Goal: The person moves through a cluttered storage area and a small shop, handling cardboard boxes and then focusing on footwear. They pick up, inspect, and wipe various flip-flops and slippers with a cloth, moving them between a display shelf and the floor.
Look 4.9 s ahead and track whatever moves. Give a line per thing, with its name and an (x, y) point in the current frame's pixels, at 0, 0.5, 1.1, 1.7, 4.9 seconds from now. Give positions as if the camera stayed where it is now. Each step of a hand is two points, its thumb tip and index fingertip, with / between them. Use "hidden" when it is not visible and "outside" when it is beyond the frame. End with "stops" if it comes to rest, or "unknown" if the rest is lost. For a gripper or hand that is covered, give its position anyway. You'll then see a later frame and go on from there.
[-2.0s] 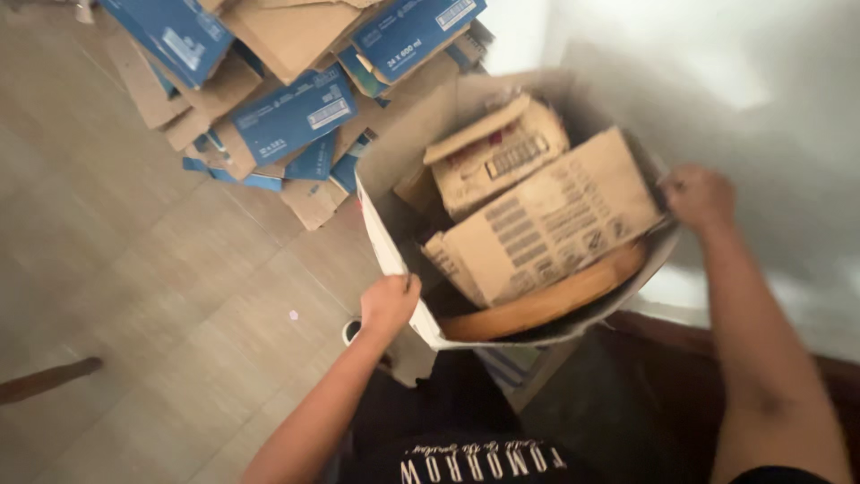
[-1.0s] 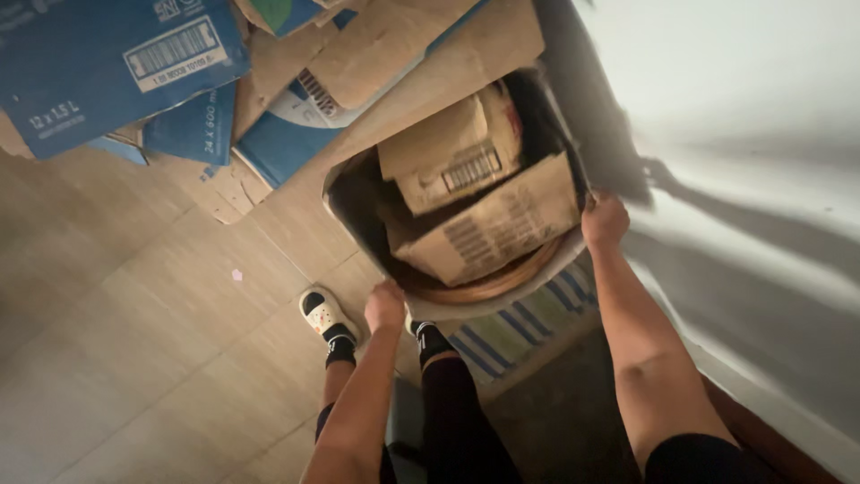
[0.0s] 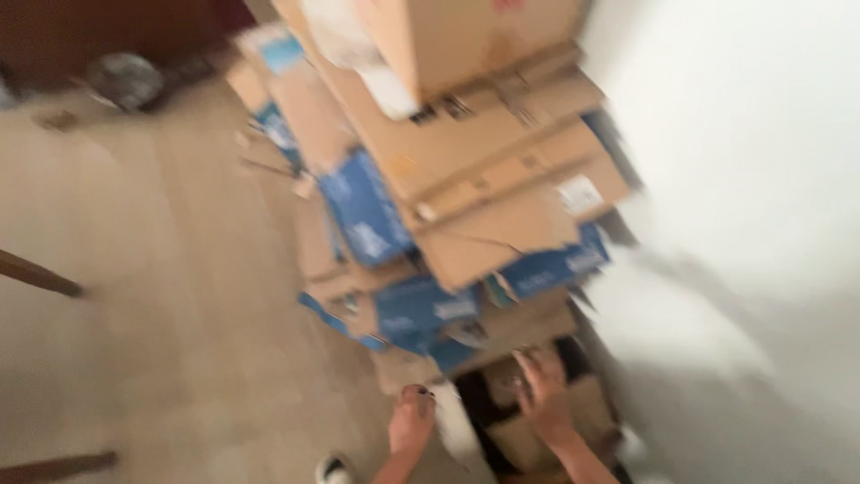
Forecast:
brown SAGAN box of white containers: (484, 40) (484, 40) (484, 40) (515, 42) (570, 290)
left hand: (430, 401)/(421, 392) (265, 335)/(260, 328) (240, 113)/(236, 99) outside unknown
right hand: (519, 378)/(519, 352) (429, 281)/(435, 249) outside outside outside

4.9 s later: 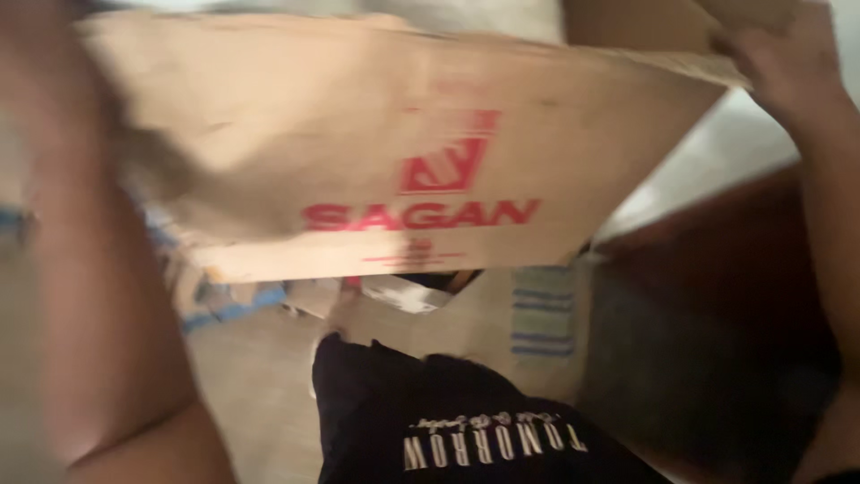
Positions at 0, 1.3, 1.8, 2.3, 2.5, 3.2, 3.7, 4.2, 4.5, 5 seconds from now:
brown SAGAN box of white containers: (417, 148) (443, 189) (454, 190) (454, 195) (454, 197) (445, 204) (434, 193) (431, 205) (452, 214) (452, 214)
right hand: (726, 46)/(730, 45) (565, 121)/(556, 107) (550, 123)/(540, 103) (509, 147)/(492, 123) (502, 163)/(484, 139) (483, 226)/(461, 205) (477, 213)/(459, 185) (489, 229)/(468, 202) (496, 230)/(472, 203) (463, 290)/(441, 255)

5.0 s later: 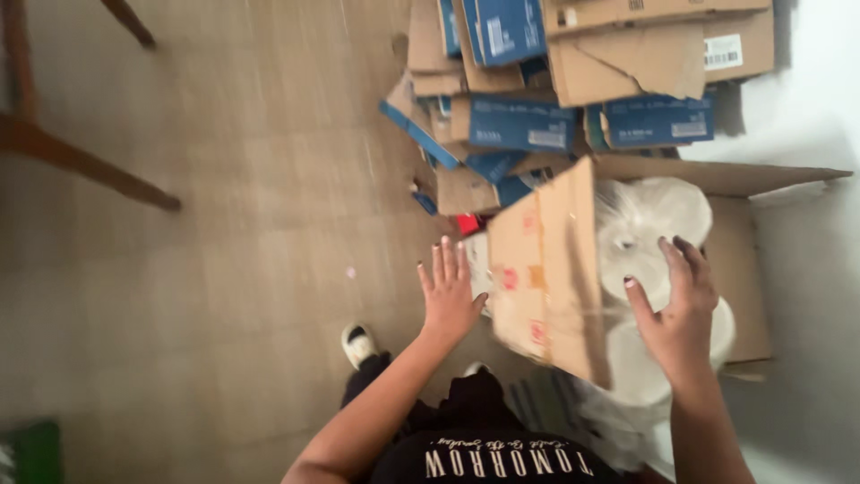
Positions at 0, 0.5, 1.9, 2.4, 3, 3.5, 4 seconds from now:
left hand: (487, 298)/(459, 247) (381, 198)/(352, 141) outside outside outside outside outside
right hand: (627, 283)/(662, 244) (478, 162)/(513, 118) outside outside outside outside (400, 8)/(420, 21)

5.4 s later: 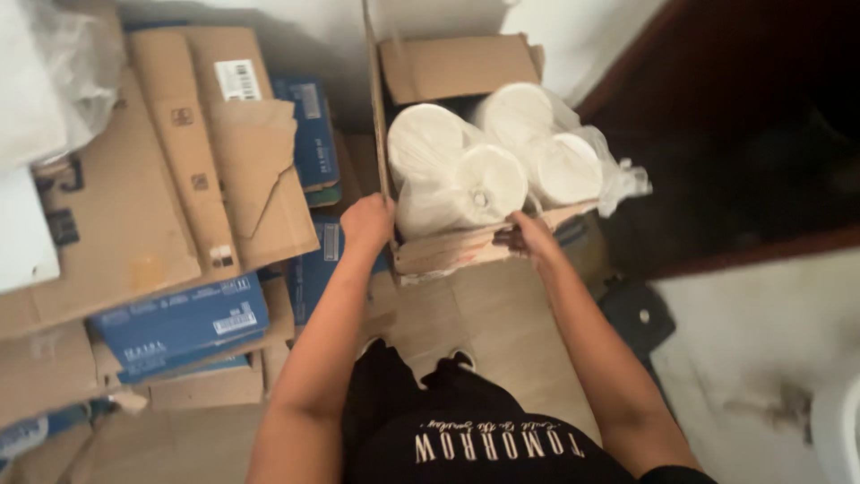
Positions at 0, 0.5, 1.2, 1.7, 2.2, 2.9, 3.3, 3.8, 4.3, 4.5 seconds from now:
brown SAGAN box of white containers: (470, 168) (484, 168) (465, 206) stops
left hand: (390, 200)/(381, 213) (392, 203)/(388, 215) (368, 298)/(336, 304) (255, 360)/(276, 352) (199, 362)/(247, 352) (189, 355)/(220, 357) (223, 427)/(239, 415) (323, 468)/(330, 454) (313, 458)/(286, 459) (271, 454)/(247, 452)
right hand: (513, 217)/(505, 224) (513, 220)/(504, 226) (517, 237)/(508, 244) (414, 314)/(409, 300) (355, 372)/(361, 343) (389, 386)/(399, 368) (446, 383)/(451, 354) (477, 402)/(472, 372) (408, 390)/(402, 370) (353, 388)/(342, 363)

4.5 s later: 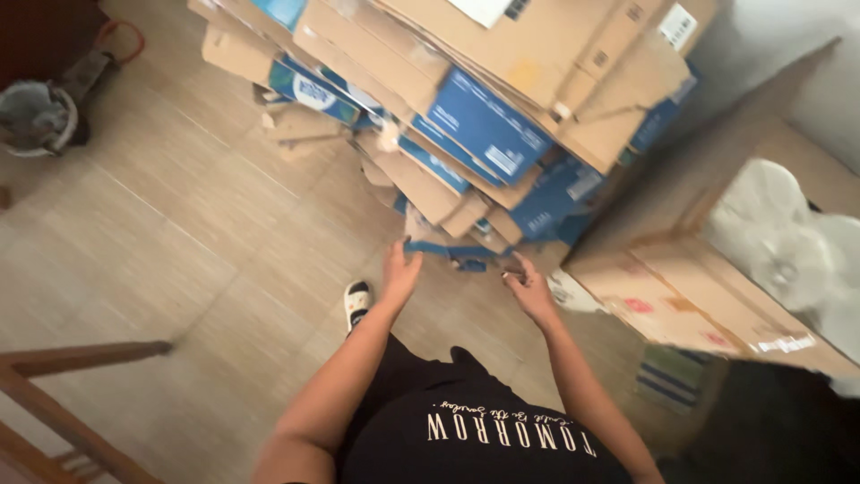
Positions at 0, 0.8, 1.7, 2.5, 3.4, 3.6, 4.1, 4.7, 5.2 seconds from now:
large flattened brown cardboard sheets: (524, 47) (524, 47) outside outside hidden hidden hidden hidden hidden
left hand: (419, 252)/(406, 235) (391, 65)/(394, 71) outside outside/(401, 3) (429, 429)/(470, 463) outside outside outside outside
right hand: (508, 275)/(513, 255) (500, 99)/(489, 119) (422, 113)/(424, 130) (413, 88)/(414, 97) (426, 437)/(462, 483) outside outside outside outside

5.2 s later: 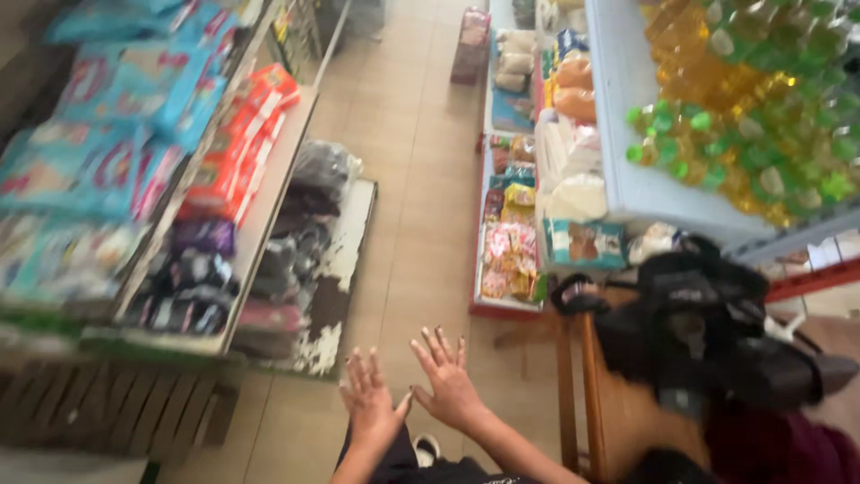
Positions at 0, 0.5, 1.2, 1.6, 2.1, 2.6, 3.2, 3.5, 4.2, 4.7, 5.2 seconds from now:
left hand: (410, 400)/(370, 351) (426, 221)/(409, 174) (416, 110)/(393, 82) (395, 108)/(366, 91) (401, 62)/(372, 61) (411, 96)/(400, 122) (412, 149)/(394, 172) (388, 171)/(369, 195) (335, 237)/(301, 242) (360, 279)/(323, 270) (344, 280)/(323, 259)
right hand: (414, 389)/(415, 342) (427, 215)/(434, 178) (418, 101)/(404, 77) (396, 65)/(380, 44) (401, 42)/(378, 28) (405, 65)/(383, 70) (415, 150)/(382, 159) (392, 161)/(357, 169) (337, 221)/(306, 212) (370, 258)/(356, 237) (350, 258)/(343, 241)

